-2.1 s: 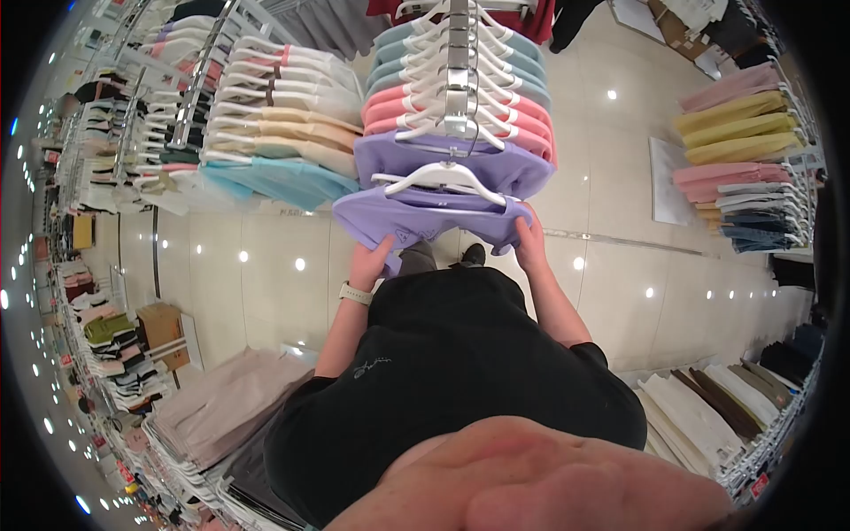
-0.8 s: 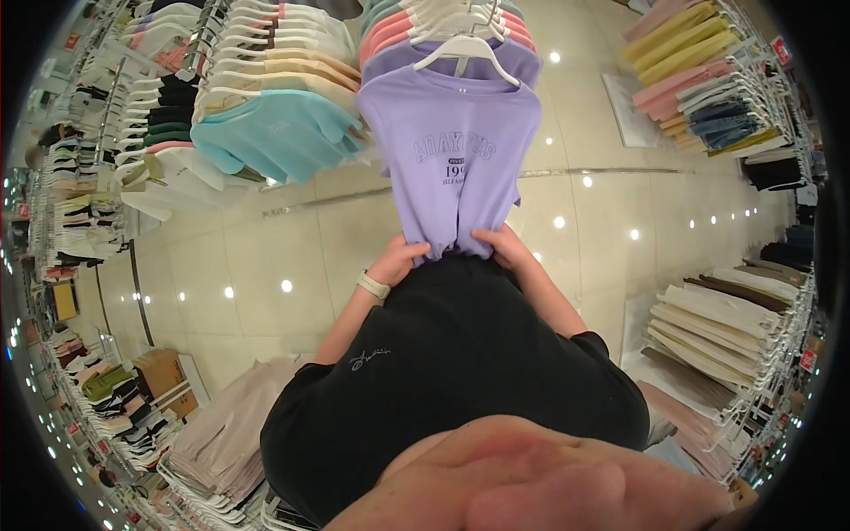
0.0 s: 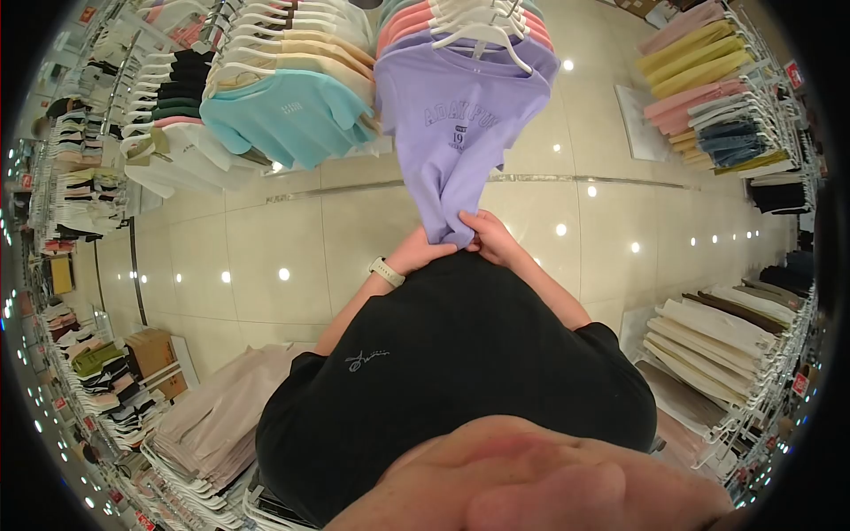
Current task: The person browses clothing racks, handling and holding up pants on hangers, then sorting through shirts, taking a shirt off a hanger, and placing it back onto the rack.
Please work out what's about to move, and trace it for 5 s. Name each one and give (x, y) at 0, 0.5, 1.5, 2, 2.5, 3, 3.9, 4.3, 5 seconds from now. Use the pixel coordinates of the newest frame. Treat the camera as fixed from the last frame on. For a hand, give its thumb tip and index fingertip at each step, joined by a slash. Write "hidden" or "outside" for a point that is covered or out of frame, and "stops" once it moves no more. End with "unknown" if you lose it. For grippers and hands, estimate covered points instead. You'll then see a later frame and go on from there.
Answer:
left hand: (456, 247)/(458, 225) (440, 222)/(445, 215) (432, 221)/(427, 201) (416, 213)/(424, 204) (425, 223)/(432, 226) (423, 224)/(431, 218) (403, 212)/(422, 202) (405, 208)/(425, 200) (432, 232)/(427, 200)
right hand: (463, 218)/(451, 218) (449, 236)/(445, 219) (463, 215)/(457, 205) (457, 213)/(455, 201) (446, 233)/(466, 193) (461, 215)/(455, 208) (494, 192)/(491, 195) (484, 198)/(463, 196) (456, 233)/(441, 221)

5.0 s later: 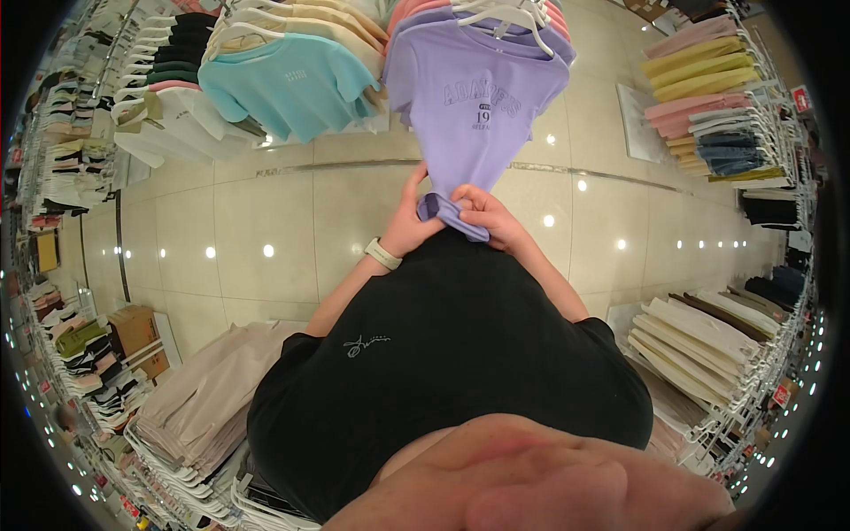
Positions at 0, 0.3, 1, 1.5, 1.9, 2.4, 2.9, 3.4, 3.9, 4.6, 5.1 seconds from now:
lavender printed T-shirt set on white hanger: (475, 117) (475, 119) (475, 122) (470, 103) (470, 108) (462, 110) (472, 107) (494, 86) (522, 76) (516, 77) (501, 81)
left hand: (441, 210)/(438, 177) (443, 214)/(444, 207) (397, 185)/(404, 182) (402, 159)/(408, 160) (390, 153)/(397, 152) (355, 139)/(360, 136) (391, 146)/(387, 141) (431, 138)/(419, 111) (527, 148)/(528, 123) (531, 135)/(527, 127) (505, 154)/(501, 151)
right hand: (466, 212)/(451, 199) (459, 225)/(446, 202) (498, 201)/(497, 194) (463, 195)/(463, 183) (438, 176)/(438, 169) (492, 175)/(471, 174) (507, 191)/(490, 171) (528, 144)/(509, 130) (529, 145)/(516, 133) (540, 146)/(533, 135) (555, 143)/(552, 131)

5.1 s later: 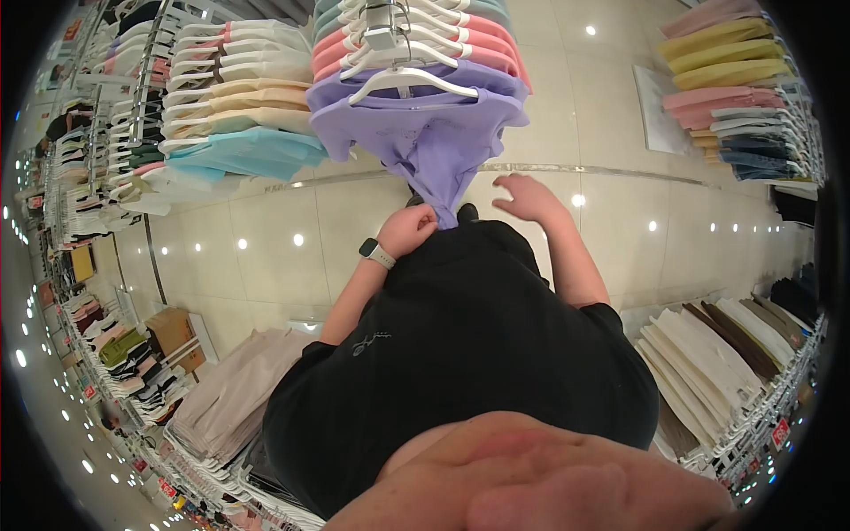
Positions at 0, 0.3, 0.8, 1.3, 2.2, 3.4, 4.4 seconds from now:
lavender printed T-shirt set on white hanger: (422, 139) (417, 132) (420, 136) (420, 147) (434, 162) (432, 156) (388, 171)
left hand: (432, 224)/(429, 220) (339, 164)/(308, 143) (339, 109)/(312, 84) (355, 152)/(344, 140) (390, 227)/(382, 223) (383, 240)/(388, 232) (281, 231)/(263, 216)
right hand: (498, 200)/(498, 181) (517, 130)/(531, 100) (506, 93)/(509, 67) (494, 126)/(501, 116) (501, 183)/(502, 165) (509, 155)/(500, 145) (484, 91)/(485, 87)

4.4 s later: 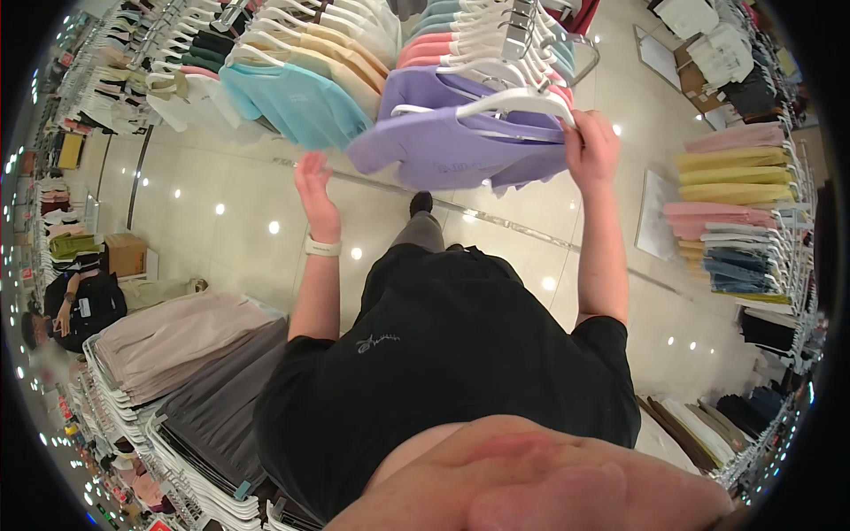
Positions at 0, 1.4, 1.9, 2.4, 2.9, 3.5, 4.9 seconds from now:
lavender printed T-shirt set on white hanger: (462, 154) (486, 230) (517, 198) (552, 185) (570, 190) (558, 186) (546, 255)
left hand: (325, 172)/(310, 153) (420, 251)/(445, 225) (457, 156)/(468, 154) (452, 174)/(463, 163) (471, 173)/(478, 162) (435, 119)/(433, 122) (507, 238)/(548, 209)
right hand: (567, 121)/(572, 117) (597, 294)/(613, 248) (668, 214)/(656, 208) (705, 234)/(692, 222) (736, 236)/(723, 223) (747, 255)/(733, 238) (691, 354)/(686, 317)

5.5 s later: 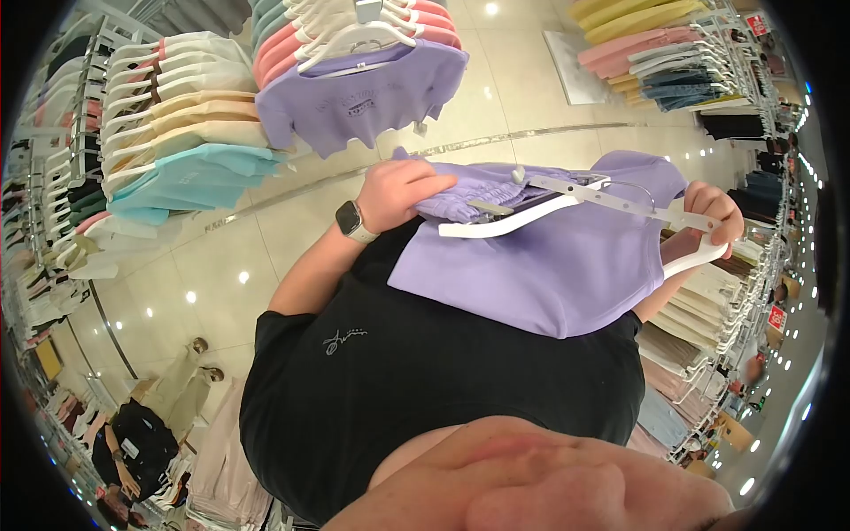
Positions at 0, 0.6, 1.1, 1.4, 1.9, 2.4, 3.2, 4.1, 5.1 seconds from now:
lavender printed T-shirt set on white hanger: (538, 252) (544, 241) (472, 170) (449, 151) (421, 143) (426, 131) (374, 123) (383, 119) (385, 118)
left hand: (426, 192)/(450, 181) (425, 177)/(435, 169) (376, 157)/(382, 147) (343, 162)/(345, 155) (299, 156)/(306, 138) (360, 134)/(360, 118) (321, 110)/(317, 98) (311, 110)/(312, 99) (308, 126)/(293, 130)
right hand: (728, 263)/(712, 245) (734, 242)/(716, 225) (703, 181)/(679, 149) (661, 135)/(636, 117) (528, 97)/(519, 93) (410, 84)/(399, 77) (386, 69)/(372, 49) (435, 71)/(430, 61) (450, 67)/(446, 60)

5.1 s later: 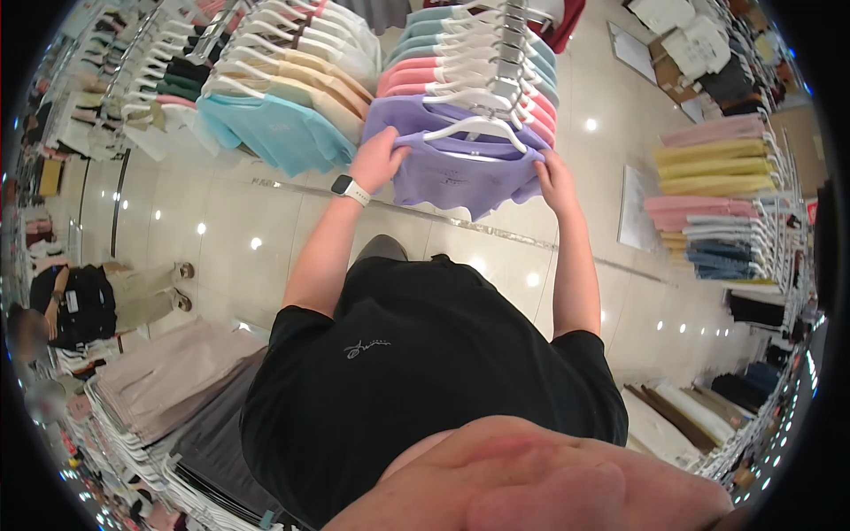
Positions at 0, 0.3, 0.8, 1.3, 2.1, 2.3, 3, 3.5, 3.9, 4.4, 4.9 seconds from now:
turquoise T-shirt on white hanger: (276, 131) (276, 131) (276, 131) (277, 133) (297, 174) (296, 177) (300, 184) (299, 184) (287, 177) (282, 166) (282, 165)
left hand: (407, 149)/(393, 145) (401, 157)/(392, 148) (232, 118)/(226, 105) (206, 124)/(201, 112) (237, 213)/(248, 198) (235, 218)/(251, 207) (229, 236)/(240, 224) (215, 231)/(230, 218) (217, 215)/(230, 196) (206, 186)/(215, 177) (195, 150)/(191, 137)
right hand: (537, 162)/(537, 155) (535, 158)/(539, 149) (359, 160)/(353, 147) (295, 114)/(303, 98) (314, 173)/(327, 164) (327, 183)/(331, 176) (346, 197)/(348, 187) (350, 196)/(349, 186) (302, 196)/(312, 185) (297, 179)/(306, 175) (300, 202)/(310, 196)

